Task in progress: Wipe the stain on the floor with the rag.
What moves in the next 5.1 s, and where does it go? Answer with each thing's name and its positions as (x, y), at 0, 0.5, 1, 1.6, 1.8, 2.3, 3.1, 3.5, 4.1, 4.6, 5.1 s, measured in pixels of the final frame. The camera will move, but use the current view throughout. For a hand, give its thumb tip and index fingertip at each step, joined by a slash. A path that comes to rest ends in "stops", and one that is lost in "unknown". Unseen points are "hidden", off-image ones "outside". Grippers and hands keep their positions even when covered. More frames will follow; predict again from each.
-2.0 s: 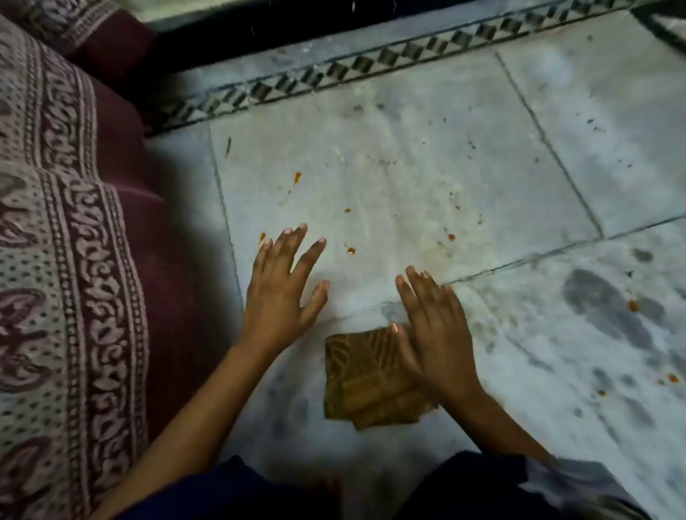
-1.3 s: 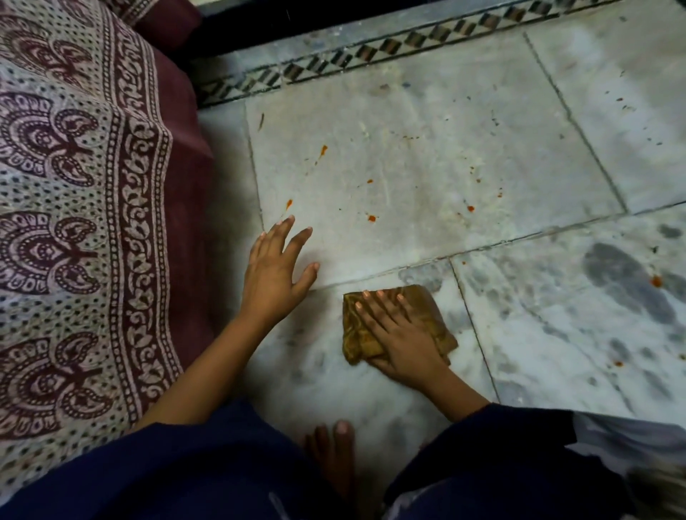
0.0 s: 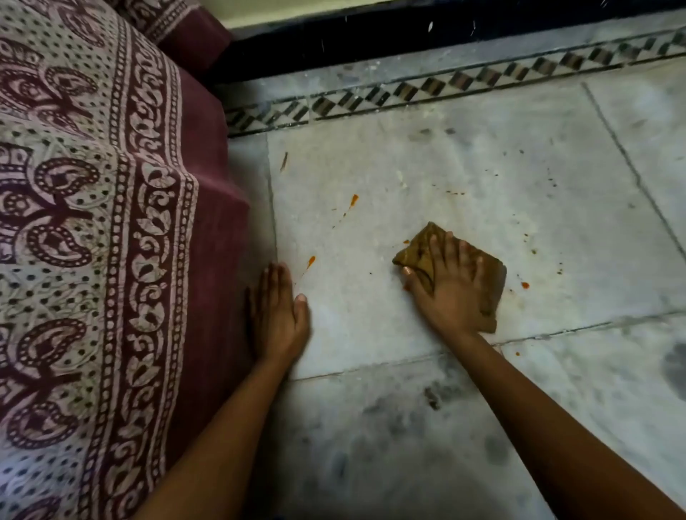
folded olive-brown rag: (452, 273) (433, 278) (432, 264) (365, 245) (361, 280) (353, 273) (336, 289) (361, 229) (388, 216) (371, 190) (377, 202)
left hand: (300, 296)/(281, 268) (300, 296)/(277, 266) (299, 297)/(278, 267) (277, 290)/(260, 262) (275, 289)/(256, 260) (273, 297)/(258, 266) (275, 296)/(258, 263) (275, 295)/(258, 263) (302, 225)/(280, 200) stops
right hand: (408, 268)/(435, 233) (392, 286)/(407, 245) (394, 269)/(408, 230) (328, 261)/(338, 222) (337, 313)/(326, 272) (326, 299)/(319, 261) (313, 323)/(301, 282) (326, 248)/(334, 207) (352, 235)/(358, 196) (335, 203)/(342, 173) (343, 223)/(343, 189)

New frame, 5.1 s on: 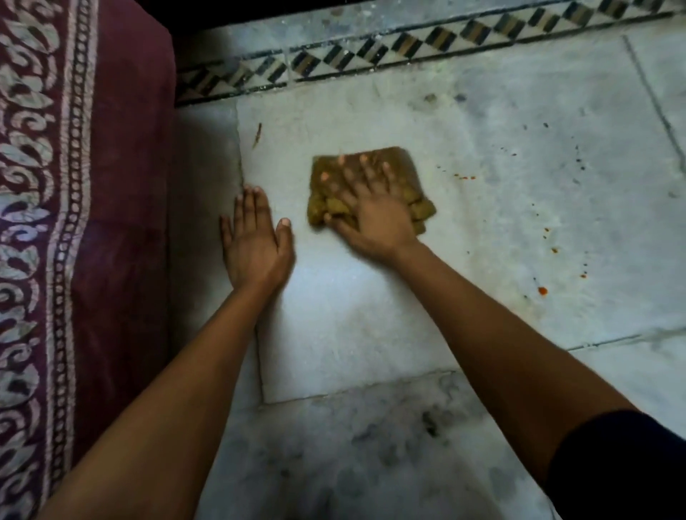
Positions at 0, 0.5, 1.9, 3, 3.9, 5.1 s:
folded olive-brown rag: (369, 191) (435, 220) (542, 281) (571, 268) (517, 288) (555, 283)
left hand: (281, 221)/(255, 189) (283, 220)/(257, 191) (388, 248)/(370, 207) stops
right hand: (327, 216)/(328, 172) (387, 236)/(397, 191) (496, 264)/(534, 224) (510, 282)/(554, 224) (472, 303)/(487, 261) (514, 293)/(528, 250)

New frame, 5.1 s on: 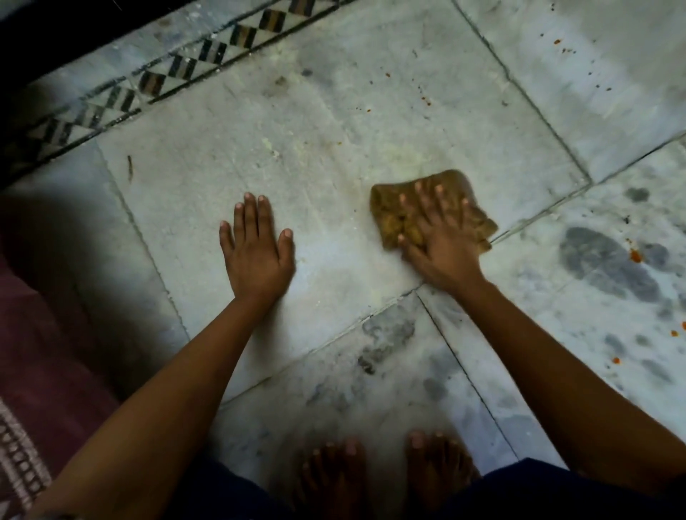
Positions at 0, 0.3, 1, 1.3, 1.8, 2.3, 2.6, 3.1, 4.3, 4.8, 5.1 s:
folded olive-brown rag: (429, 212) (359, 177) (312, 156) (323, 98) (323, 94) (368, 93) (393, 128) (410, 147) (416, 122) (364, 65) (443, 67)
left hand: (285, 231)/(258, 199) (283, 226)/(258, 196) (242, 179)/(216, 151) (240, 179)/(215, 152) (242, 179)/(215, 152) (244, 178)/(218, 153) (243, 178)/(218, 153) (245, 176)/(215, 151) (322, 122)/(290, 93) stops
right hand: (397, 232)/(403, 191) (324, 204)/(326, 162) (278, 180)/(279, 143) (286, 109)/(295, 71) (290, 105)/(295, 72) (331, 108)/(339, 70) (363, 143)/(370, 108) (380, 168)/(387, 131) (383, 141)/(392, 110) (339, 82)/(343, 52) (410, 71)/(428, 46)

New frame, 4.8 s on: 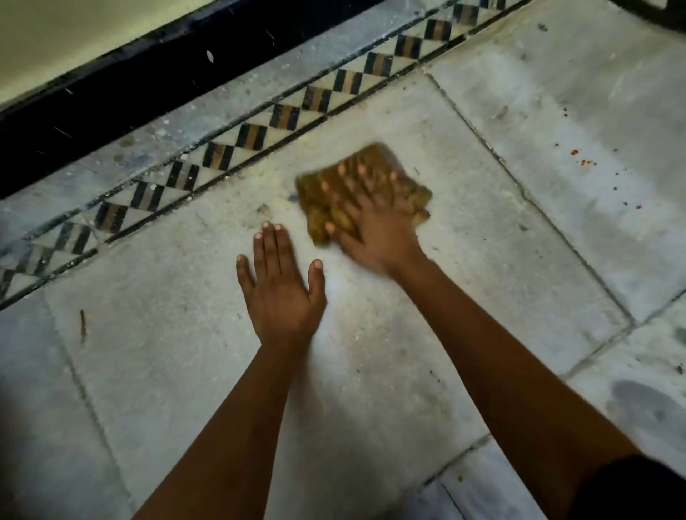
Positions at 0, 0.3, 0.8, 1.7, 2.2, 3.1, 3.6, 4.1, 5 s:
folded olive-brown rag: (359, 194) (451, 192) (500, 290) (496, 284) (568, 389) outside outside outside outside
left hand: (315, 260)/(275, 227) (313, 260)/(274, 227) (315, 262)/(275, 226) (313, 260)/(276, 228) (470, 308)/(449, 269) (610, 214)/(600, 176) (581, 129)/(581, 100) (520, 127)/(513, 89) (525, 127)/(509, 91)
right hand: (331, 219)/(334, 176) (414, 199)/(431, 164) (468, 307)/(476, 265) (462, 305)/(464, 258) (620, 384)/(561, 358) outside outside (673, 205)/outside (644, 154)/outside

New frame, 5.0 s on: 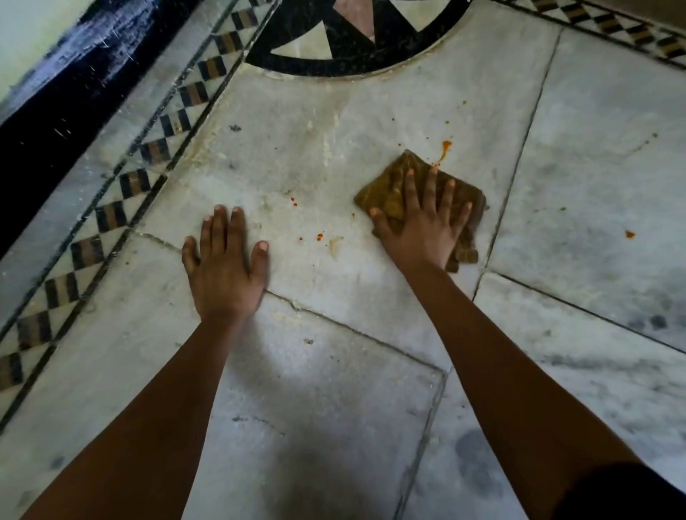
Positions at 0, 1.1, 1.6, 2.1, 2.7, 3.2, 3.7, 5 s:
folded olive-brown rag: (422, 206) (456, 179) (515, 206) (490, 159) (476, 143) (484, 168) (434, 199) (419, 145)
left hand: (261, 242)/(233, 209) (262, 243)/(233, 209) (364, 148)/(343, 120) (372, 147)/(346, 117) (371, 149)/(345, 118) (366, 150)/(345, 119) (260, 141)/(243, 114) (249, 179)/(225, 148)
right hand: (375, 207)/(413, 170) (414, 182)/(440, 144) (475, 205)/(504, 169) (455, 173)/(463, 137) (445, 149)/(455, 117) (449, 170)/(468, 140) (399, 213)/(403, 172) (379, 145)/(405, 111)

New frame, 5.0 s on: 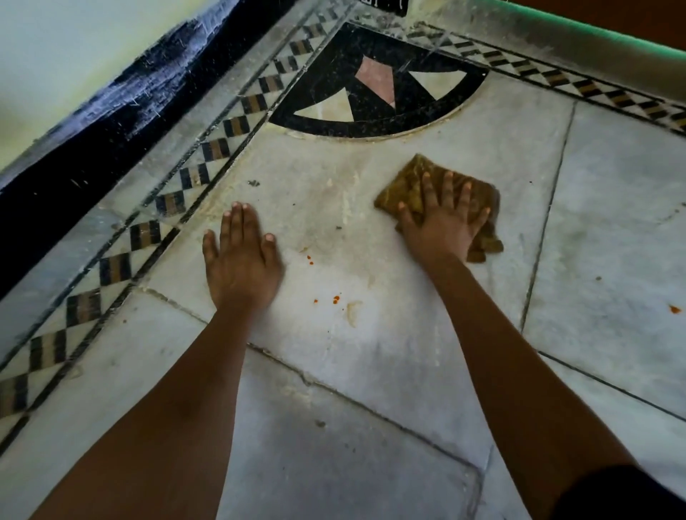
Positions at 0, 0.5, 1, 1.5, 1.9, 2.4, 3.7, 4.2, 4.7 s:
folded olive-brown rag: (442, 206) (419, 257) (406, 233) (376, 223) (324, 242) (321, 233) (392, 300) (320, 277) (343, 195)
left hand: (265, 235)/(243, 202) (265, 235)/(242, 205) (233, 277)/(201, 246) stops
right hand: (401, 204)/(427, 172) (375, 273)/(395, 226) (362, 248)/(377, 206) (341, 236)/(350, 197) (291, 272)/(288, 231) (283, 251)/(287, 212) (358, 321)/(362, 273) (300, 312)/(286, 266) (309, 210)/(318, 176)

